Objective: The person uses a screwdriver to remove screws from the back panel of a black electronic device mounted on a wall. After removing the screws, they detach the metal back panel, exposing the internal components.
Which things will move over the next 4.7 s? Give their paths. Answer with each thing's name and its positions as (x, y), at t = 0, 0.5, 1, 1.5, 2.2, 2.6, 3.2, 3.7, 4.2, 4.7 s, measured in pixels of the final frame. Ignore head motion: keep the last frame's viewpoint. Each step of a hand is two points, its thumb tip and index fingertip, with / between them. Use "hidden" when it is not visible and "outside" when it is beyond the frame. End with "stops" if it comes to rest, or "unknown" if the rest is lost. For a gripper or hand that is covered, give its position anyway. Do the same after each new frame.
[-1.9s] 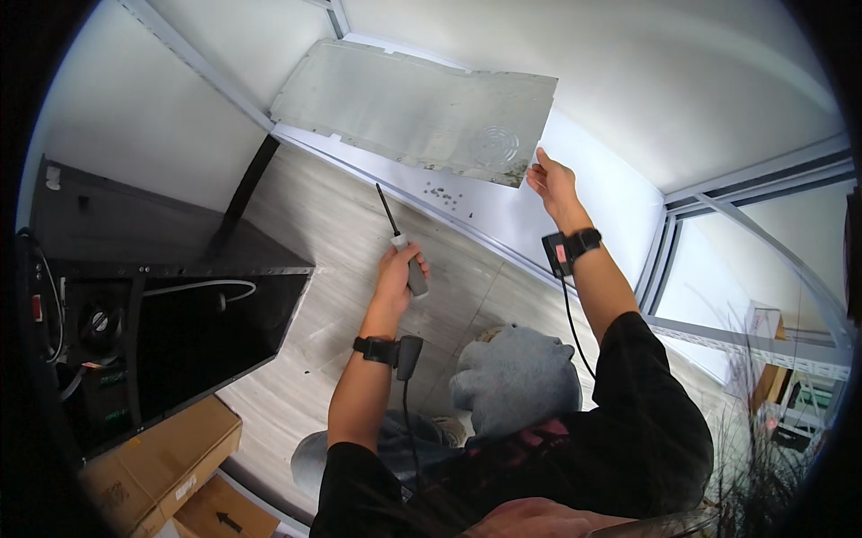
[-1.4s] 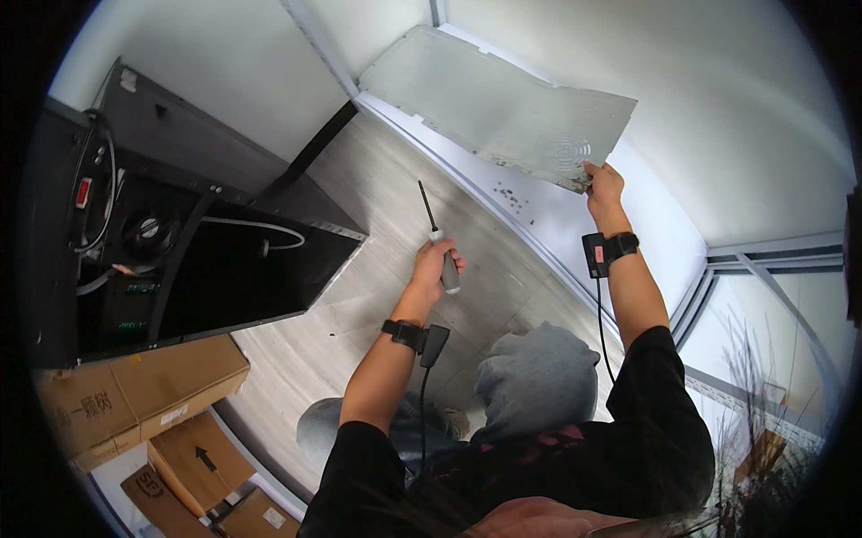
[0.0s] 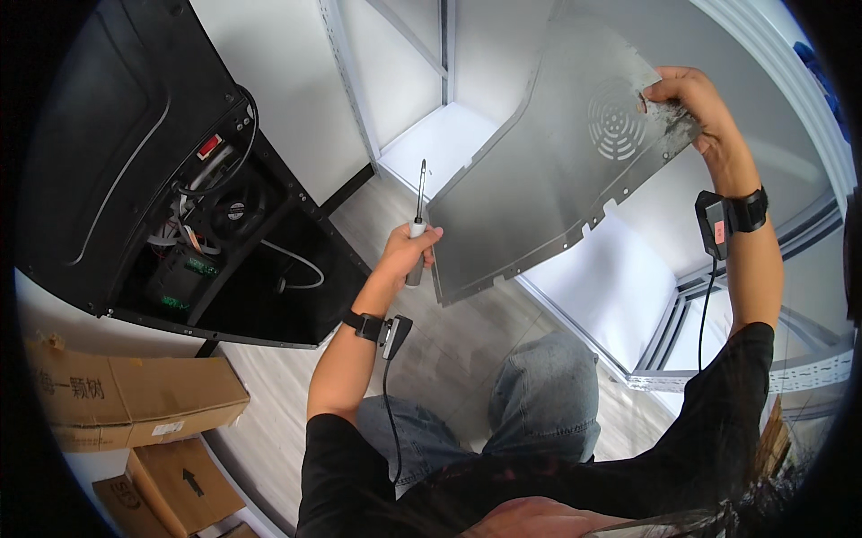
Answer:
silver metal panel with round vent: (552, 175) (531, 189) (492, 234) (452, 207) (448, 184) (441, 188) (325, 294) (318, 299) (299, 291) (297, 287)
gray-handled screwdriver: (418, 230) (405, 161) (378, 190) (339, 199) (339, 236) (339, 255) (268, 372) (258, 359) (243, 355) (238, 351)
left hand: (438, 228)/(432, 235) (424, 154)/(415, 138) (396, 184)/(398, 180) (357, 186)/(359, 189) (353, 217)/(356, 231) (353, 234)/(356, 248) (270, 354)/(271, 348) (259, 341)/(261, 341) (243, 337)/(248, 341) (239, 332)/(242, 338)
right hand: (652, 91)/(644, 91) (643, 124)/(620, 112) (597, 169)/(578, 155) (635, 62)/(614, 56) (595, 165)/(577, 151) (570, 153)/(560, 147) (376, 202)/(376, 208) (373, 207)/(375, 214) (363, 201)/(364, 207) (354, 197)/(356, 203)

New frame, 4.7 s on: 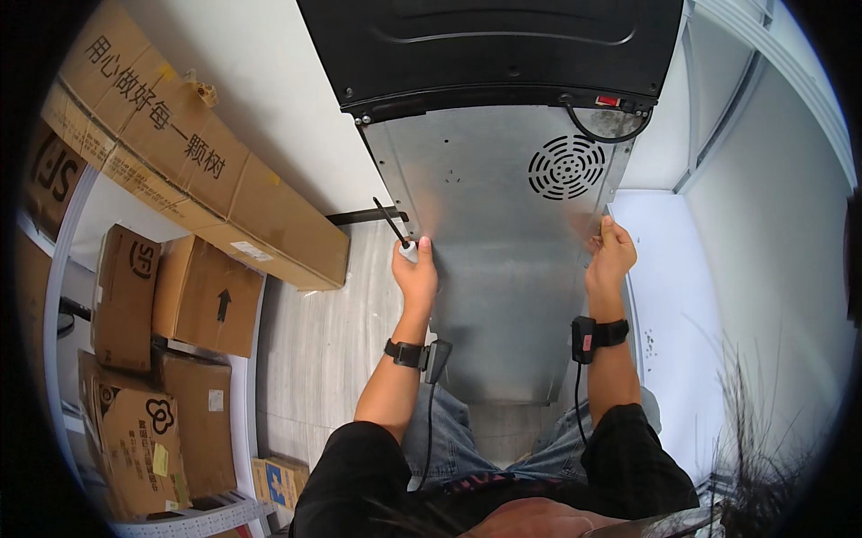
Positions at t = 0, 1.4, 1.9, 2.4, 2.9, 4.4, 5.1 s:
left hand: (425, 236)/(422, 243) (420, 245)/(417, 251) (422, 243)/(418, 249) (426, 231)/(421, 237) (426, 228)/(406, 222) (412, 226)/(397, 222) (412, 225)/(397, 222)
right hand: (606, 217)/(602, 221) (607, 219)/(600, 226) (609, 219)/(603, 226) (608, 212)/(603, 218) (608, 208)/(603, 216) (594, 208)/(594, 211) (621, 161)/(621, 154)

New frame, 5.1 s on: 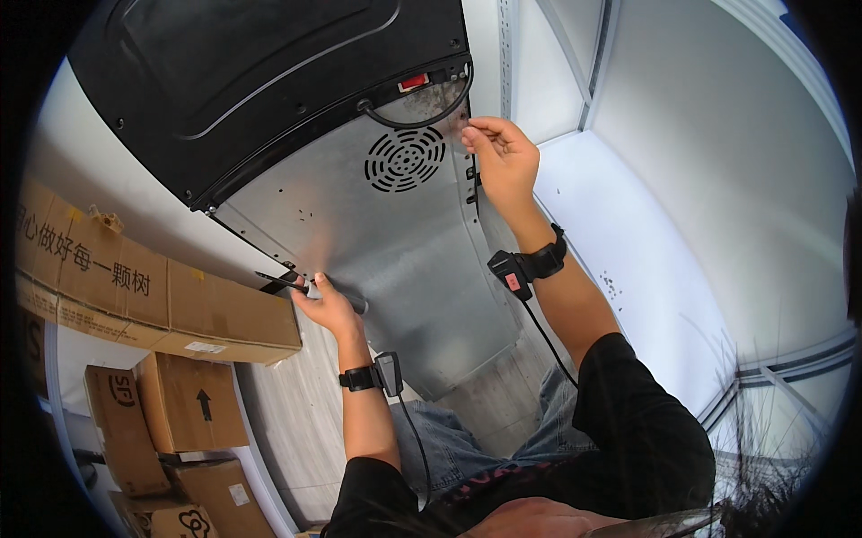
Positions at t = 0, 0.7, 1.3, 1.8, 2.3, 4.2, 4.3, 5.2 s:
silver metal panel with round vent: (391, 249) (389, 249) (390, 249) (390, 251) (391, 250) (382, 244) (383, 244) (371, 249)
right hand: (471, 129)/(470, 122) (466, 122)/(469, 116) (464, 121)/(473, 122) (460, 113)/(477, 125) (462, 118)/(473, 121) (416, 222)/(416, 186) (417, 223)/(416, 183) (410, 229)/(415, 179)

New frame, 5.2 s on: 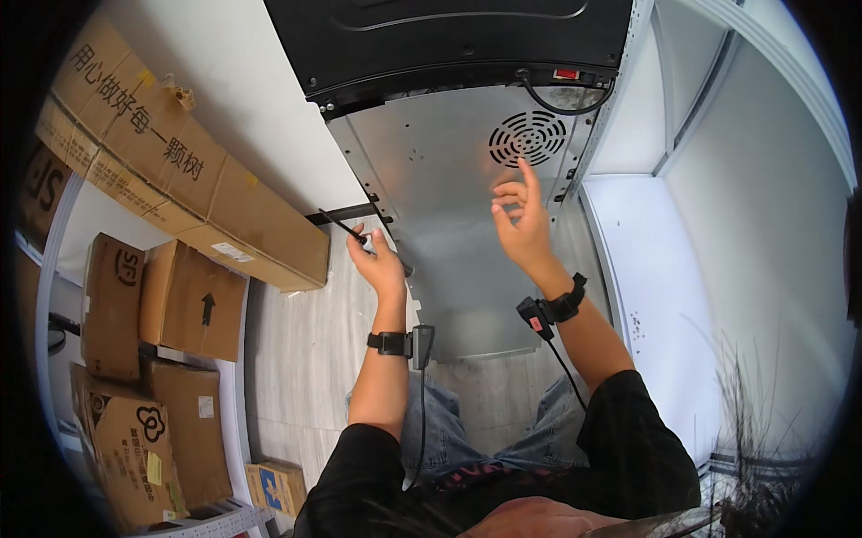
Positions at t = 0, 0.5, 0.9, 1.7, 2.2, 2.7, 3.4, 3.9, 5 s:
gray-handled screwdriver: (368, 243) (404, 245) (523, 235) (624, 239) (611, 223) (612, 218) (618, 210) (626, 204) (624, 203)
left hand: (375, 229)/(360, 226) (390, 229)/(406, 233) (512, 210)/(527, 213) (593, 164)/(608, 175) (586, 141)/(597, 142) (584, 139)/(596, 140) (585, 140)/(601, 139) (588, 142)/(603, 147) (589, 144)/(600, 139)
right hand: (499, 206)/(520, 162) (506, 200)/(524, 164) (540, 249)/(538, 220) (619, 280)/(642, 263) (608, 261)/(632, 245) (613, 261)/(641, 239) (615, 257)/(647, 251) (635, 252)/(668, 239) (636, 246)/(669, 238)

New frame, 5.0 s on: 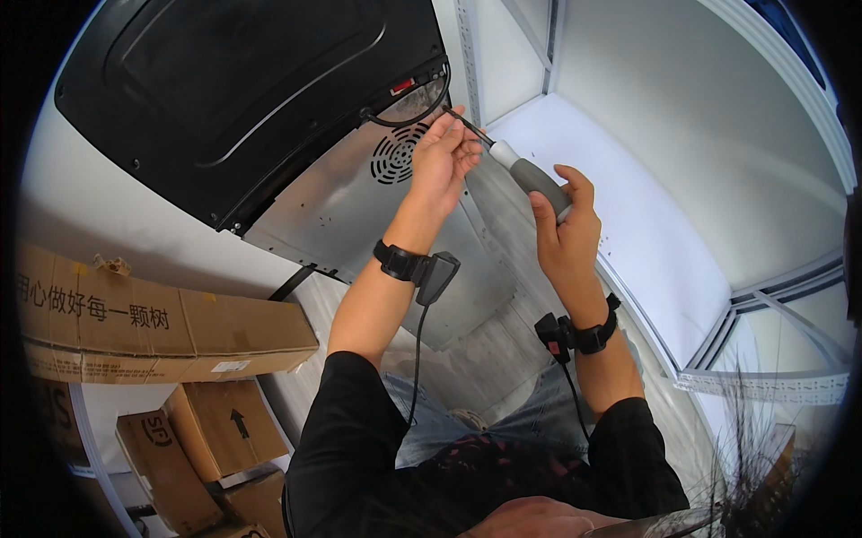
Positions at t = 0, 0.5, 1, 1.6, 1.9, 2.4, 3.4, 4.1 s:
gray-handled screwdriver: (509, 159) (519, 162) (571, 190) (605, 184) (606, 175) (602, 175) (441, 272) (388, 311)
small metal screw: hidden hidden hidden hidden hidden hidden (368, 295) (327, 293)
left hand: (457, 123)/(465, 110) (460, 122)/(468, 112) (529, 158)/(534, 157) (563, 220)/(562, 214) (566, 215)/(565, 212) (567, 214)/(566, 213) (353, 299)/(364, 295) (317, 292)/(327, 292)
right hand: (533, 194)/(562, 168) (556, 193)/(566, 184) (589, 212)/(596, 205) (616, 196)/(620, 192) (617, 188)/(621, 183) (614, 189)/(617, 184) (472, 273)/(460, 258) (424, 330)/(413, 311)

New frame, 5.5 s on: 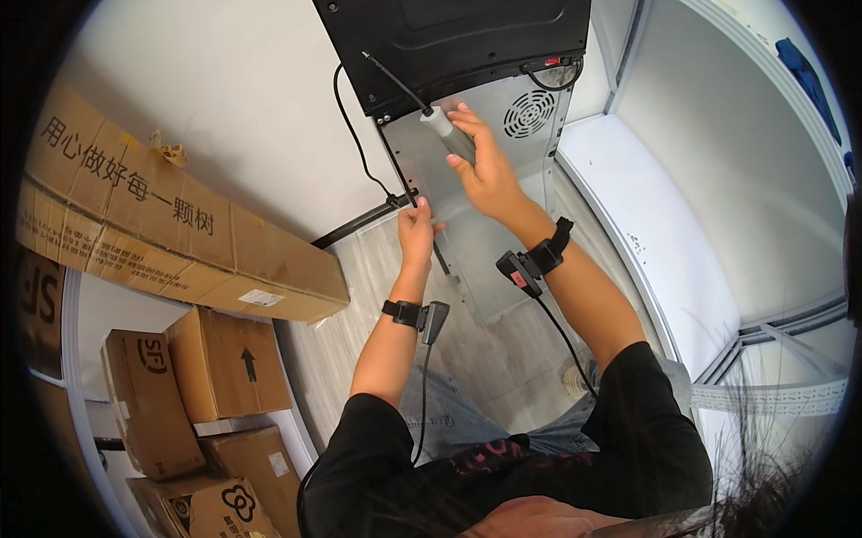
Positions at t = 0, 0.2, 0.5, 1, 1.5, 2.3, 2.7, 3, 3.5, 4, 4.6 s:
silver metal panel with round vent: (465, 208) (464, 207) (470, 219) (469, 216) (467, 212) (468, 208) (485, 173) stops
gray-handled screwdriver: (438, 122) (436, 122) (437, 120) (435, 120) (438, 117) (440, 117) (478, 216) (462, 217) (456, 214) (441, 207) (442, 202)
small metal screw: (365, 54) (363, 55) (365, 51) (363, 52) (368, 46) (373, 43) (414, 154) (404, 150) (399, 148) (391, 152) (387, 152)
left hand: (421, 197)/(425, 211) (419, 201)/(422, 215) (427, 217)/(422, 229) (425, 218)/(426, 228) (424, 217)/(423, 229) (415, 168)/(384, 144) (417, 167)/(380, 133) stops
right hand: (452, 157)/(457, 123) (449, 157)/(455, 123) (449, 156)/(454, 122) (450, 153)/(455, 123) (451, 151)/(454, 119) (452, 152)/(456, 117) (490, 250)/(501, 219) (473, 253)/(482, 232) (467, 251)/(476, 229) (463, 256)/(469, 229) (464, 250)/(500, 218)

